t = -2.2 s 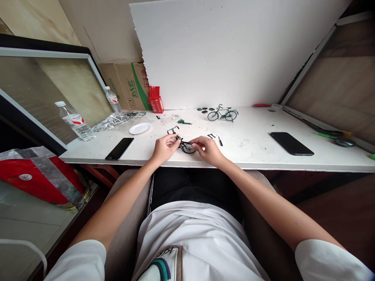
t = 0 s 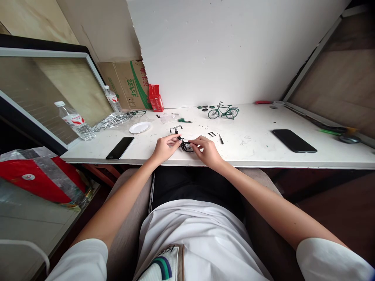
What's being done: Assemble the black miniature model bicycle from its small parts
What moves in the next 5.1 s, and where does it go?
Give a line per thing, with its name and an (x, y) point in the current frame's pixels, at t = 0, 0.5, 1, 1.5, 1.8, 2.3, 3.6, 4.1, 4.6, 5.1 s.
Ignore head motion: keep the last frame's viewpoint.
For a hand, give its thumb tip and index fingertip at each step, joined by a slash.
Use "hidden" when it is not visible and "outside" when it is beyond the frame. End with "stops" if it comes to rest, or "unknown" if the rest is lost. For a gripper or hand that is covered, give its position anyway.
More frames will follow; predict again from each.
black miniature bicycle frame: (180, 138) (180, 139) (181, 138) (181, 139) (180, 138) (183, 138) (186, 133) (185, 131) stops
right hand: (191, 144)/(186, 142) (188, 142)/(188, 143) (188, 143)/(188, 143) (188, 144)/(188, 144) (186, 147)/(186, 145) (184, 151)/(185, 140) (183, 154)/(184, 141) (184, 155)/(184, 141) (186, 152)/(183, 141) (207, 136)/(207, 138)

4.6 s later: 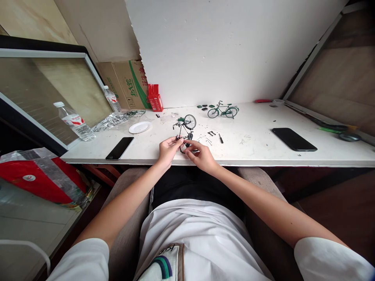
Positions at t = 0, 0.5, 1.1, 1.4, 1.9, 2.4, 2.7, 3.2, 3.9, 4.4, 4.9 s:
small black screwdriver: (221, 139) (221, 138) (221, 137) (222, 134) (197, 134) (187, 142) stops
left hand: (185, 139)/(182, 137) (182, 137)/(179, 135) (178, 136)/(175, 133) (178, 137)/(175, 134) (176, 137)/(173, 132) (177, 140)/(176, 134) (176, 141)/(177, 135) (176, 142)/(176, 134) (178, 141)/(178, 135) stops
right hand: (186, 151)/(183, 141) (207, 136)/(207, 137) (221, 140)/(226, 140) (226, 136)/(227, 138) (197, 136)/(195, 135) (186, 144)/(186, 142) (187, 145)/(187, 144) (187, 145)/(187, 145) (187, 145)/(187, 146) (188, 143)/(188, 146) (190, 140)/(190, 148)

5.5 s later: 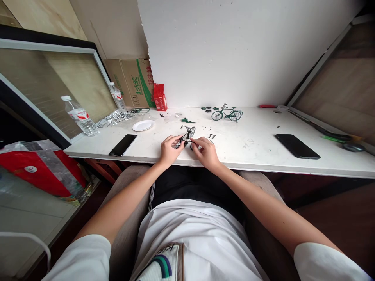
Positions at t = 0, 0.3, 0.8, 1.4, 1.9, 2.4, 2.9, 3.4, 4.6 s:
right hand: (192, 144)/(189, 140) (192, 144)/(188, 141) (192, 144)/(189, 141) (192, 144)/(191, 145) (193, 142)/(194, 151) (191, 146)/(192, 144) (192, 146)/(192, 147) (192, 144)/(193, 151) (192, 147)/(191, 147)

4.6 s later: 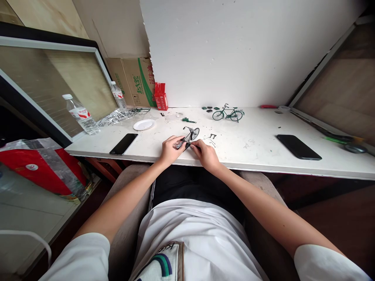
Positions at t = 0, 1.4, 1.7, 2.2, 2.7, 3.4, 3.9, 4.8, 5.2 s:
small black screwdriver: (192, 144) (192, 144) (192, 144) (193, 144) (192, 144) (192, 144) (192, 144) (199, 141) (204, 139)
left hand: (185, 143)/(186, 137) (186, 143)/(186, 137) (185, 143)/(186, 137) (185, 143)/(186, 138) (185, 143)/(185, 138) (185, 144)/(185, 138) (186, 146)/(186, 138) (180, 135)/(177, 135) (176, 133)/(174, 135)

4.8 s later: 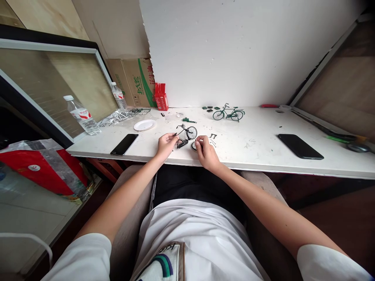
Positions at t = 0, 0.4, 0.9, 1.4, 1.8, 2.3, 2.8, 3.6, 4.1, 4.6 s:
black miniature bicycle frame: (184, 136) (183, 133) (180, 132) (179, 132) (176, 130) (181, 131) (193, 129) (197, 126) stops
small black screwdriver: (200, 141) (205, 139) (211, 135) (212, 134) (212, 133) (212, 132) (221, 126) (228, 122) stops
left hand: (180, 135)/(177, 135) (177, 133)/(175, 135) (173, 133)/(172, 132) (173, 132)/(172, 133) (174, 134)/(170, 133) (178, 137)/(178, 134) (191, 139)/(189, 134) (192, 137)/(189, 133) (191, 138)/(190, 133) (190, 137)/(185, 138)
right hand: (196, 143)/(195, 141) (198, 142)/(194, 143) (204, 135)/(208, 143) (202, 151)/(202, 146) (201, 143)/(205, 145) (204, 137)/(210, 139) (201, 132)/(214, 135) (209, 126)/(222, 131) (203, 133)/(221, 132) (204, 132)/(223, 133)

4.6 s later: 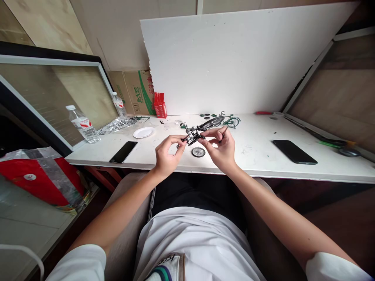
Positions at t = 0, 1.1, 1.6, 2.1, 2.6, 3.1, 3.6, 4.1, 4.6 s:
black miniature bicycle frame: (196, 133) (192, 132) (192, 136) (190, 135) (187, 133) (186, 133) (186, 133) (187, 133) (189, 134)
small black screwdriver: (225, 130) (226, 134) (225, 131) (220, 132) (206, 145) (201, 142) (200, 142) (199, 143) hidden
left hand: (188, 144)/(183, 145) (197, 150)/(197, 139) (196, 147)/(193, 141) (196, 147)/(192, 140) (189, 139)/(190, 139) (190, 140)/(189, 138) stops
right hand: (200, 140)/(218, 140) (200, 141)/(219, 141) (209, 134)/(216, 140) (207, 135)/(213, 143) (197, 144)/(209, 149) (200, 146)/(194, 150) (197, 148)/(194, 153) (199, 150)/(194, 153) (199, 151)/(194, 152)

